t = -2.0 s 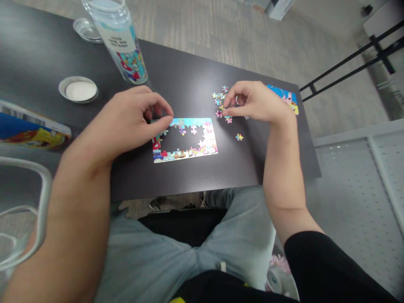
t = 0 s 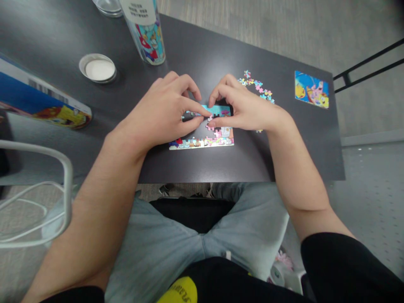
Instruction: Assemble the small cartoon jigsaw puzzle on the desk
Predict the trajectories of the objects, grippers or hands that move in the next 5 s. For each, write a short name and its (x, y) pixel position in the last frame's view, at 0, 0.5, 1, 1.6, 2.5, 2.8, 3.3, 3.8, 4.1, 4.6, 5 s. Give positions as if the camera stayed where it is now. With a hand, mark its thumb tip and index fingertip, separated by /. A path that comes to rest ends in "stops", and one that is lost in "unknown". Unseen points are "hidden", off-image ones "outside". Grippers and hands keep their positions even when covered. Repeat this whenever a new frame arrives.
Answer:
yellow and pink puzzle piece: hidden hidden hidden hidden hidden (244, 113) (238, 118) (205, 133) stops
left hand: (202, 116)/(208, 119) (202, 116)/(208, 121) (198, 115)/(205, 119) (195, 110)/(201, 115) (196, 109)/(201, 113) (197, 108)/(201, 112) (197, 107)/(201, 110) (196, 111)/(203, 109) (197, 110)/(202, 108) (206, 127)/(208, 103) (204, 120)/(204, 102)
right hand: (209, 127)/(210, 110) (208, 125)/(210, 104) (259, 46)/(268, 58) (255, 92)/(258, 91) (244, 115)/(248, 108) (243, 117)/(245, 113) (234, 125)/(241, 118) (205, 140)/(205, 130) (203, 144)/(204, 131) (212, 96)/(223, 94) (270, 73)/(275, 76)

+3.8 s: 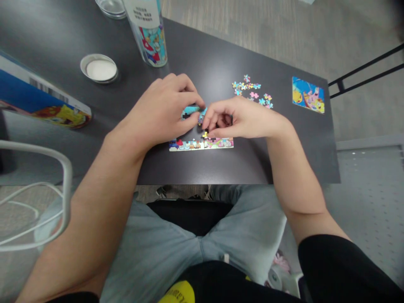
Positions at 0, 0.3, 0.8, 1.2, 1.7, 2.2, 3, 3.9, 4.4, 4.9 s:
pink puzzle piece: hidden hidden hidden hidden (247, 94) (249, 98) (211, 134) (211, 136) (212, 129) (211, 125)
left hand: (196, 113)/(203, 112) (197, 112)/(202, 110) (206, 129)/(209, 105) (205, 122)/(204, 104) (204, 119)/(206, 110) (204, 121)/(208, 110) (206, 126)/(209, 127) (208, 129)/(206, 125) (210, 128)/(210, 123) (208, 129)/(211, 126)
right hand: (205, 142)/(205, 132) (203, 146)/(204, 133) (213, 99)/(223, 97) (269, 78)/(274, 81) (250, 98)/(249, 94) (249, 101)/(252, 98) (211, 138)/(211, 136) (210, 138)/(211, 133) (209, 135)/(216, 127) (206, 134)/(213, 123)

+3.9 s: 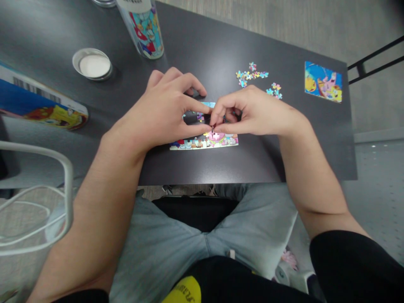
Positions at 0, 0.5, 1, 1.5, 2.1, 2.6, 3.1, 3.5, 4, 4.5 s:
pink puzzle piece: (214, 132) (214, 125) stops
left hand: (210, 125)/(209, 121) (212, 124)/(212, 118) (210, 125)/(213, 121) (209, 129)/(214, 120) (209, 126)/(214, 116) (215, 132)/(216, 103) (213, 123)/(218, 103) (203, 104)/(207, 93) (202, 105)/(208, 93) (204, 98)/(207, 93)
right hand: (213, 135)/(214, 130) (211, 132)/(219, 122) (208, 131)/(216, 118) (212, 127)/(216, 116) (226, 81)/(239, 81) (236, 61)/(249, 65) (253, 68)/(253, 65) (248, 76)/(247, 71) (240, 84)/(242, 80) (239, 92)/(237, 85)

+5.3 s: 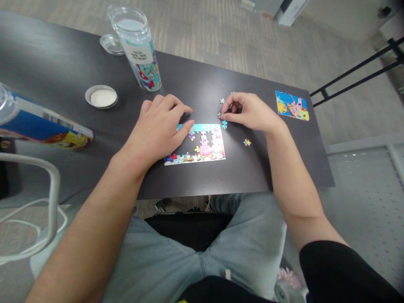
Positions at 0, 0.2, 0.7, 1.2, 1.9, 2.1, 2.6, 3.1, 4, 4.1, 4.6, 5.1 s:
pale blue puzzle piece: (219, 114) (220, 113) (215, 117) (195, 135) stops
pink and teal puzzle piece: hidden hidden hidden hidden hidden hidden hidden (255, 120) (243, 123) (238, 121) (210, 131) (210, 132)
left hand: (189, 123)/(193, 117) (188, 123)/(191, 116) (191, 125)/(192, 118) (191, 129)/(194, 120) (193, 131)/(194, 118) (194, 131)/(195, 119) (195, 131)/(195, 120) (199, 130)/(194, 118) (194, 123)/(191, 116) (194, 123)/(191, 117) (195, 126)/(193, 120) (197, 127)/(195, 120)
right hand: (218, 119)/(222, 115) (218, 119)/(223, 113) (210, 120)/(218, 114) (195, 139)/(198, 129) (196, 137)/(201, 127) (197, 137)/(200, 128) (197, 137)/(201, 126) (252, 95)/(258, 95) (240, 131)/(244, 124) (235, 130)/(240, 123) (209, 139)/(211, 129) (208, 140)/(214, 129)

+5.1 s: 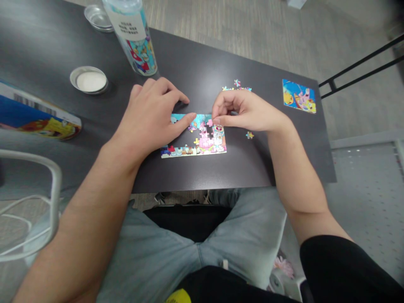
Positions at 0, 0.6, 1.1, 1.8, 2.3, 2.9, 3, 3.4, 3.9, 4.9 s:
pink and teal puzzle piece: (210, 123) (210, 132) stops
yellow and teal puzzle piece: (258, 100) (258, 100) (258, 100) (258, 100) (258, 100) (258, 100) (257, 101) (251, 98) (252, 101) (201, 129)
left hand: (197, 117)/(194, 110) (198, 114)/(197, 108) (200, 115)/(201, 107) (200, 114)/(199, 107) (196, 118)/(194, 108) (188, 109)/(181, 103) (188, 108)/(181, 102) (189, 108)/(181, 103) (191, 112)/(188, 105) (189, 110)/(191, 107)
right hand: (208, 132)/(215, 120) (208, 138)/(209, 128) (206, 137)/(209, 131) (203, 140)/(211, 126) (245, 80)/(253, 78) (256, 101)/(261, 97) (255, 103)/(261, 100) (250, 103)/(257, 101) (251, 106)/(256, 101) (197, 132)/(204, 126)

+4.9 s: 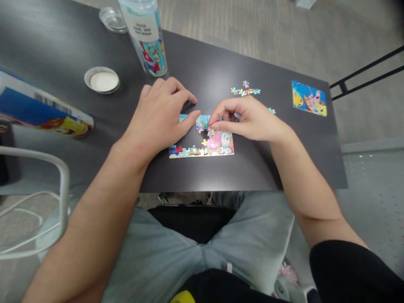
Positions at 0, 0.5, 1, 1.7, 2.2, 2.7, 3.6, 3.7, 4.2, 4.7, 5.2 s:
yellow and teal puzzle piece: (209, 130) (203, 133) (209, 121) (208, 127) (205, 134) stops
left hand: (198, 110)/(199, 107) (198, 113)/(200, 105) (206, 124)/(206, 109) (197, 111)/(201, 107) (198, 112)/(203, 106) (203, 117)/(204, 109) (207, 123)/(202, 114) (207, 119)/(201, 114) (206, 117)/(200, 113) (204, 114)/(198, 111) (197, 105)/(198, 111)
right hand: (206, 132)/(211, 127) (201, 136)/(204, 132) (201, 119)/(206, 117) (201, 137)/(208, 127) (203, 141)/(206, 133) (208, 118)/(214, 117) (251, 86)/(249, 83) (247, 87)/(245, 83) (243, 92)/(242, 87) (238, 96)/(239, 95) (236, 100)/(238, 95)

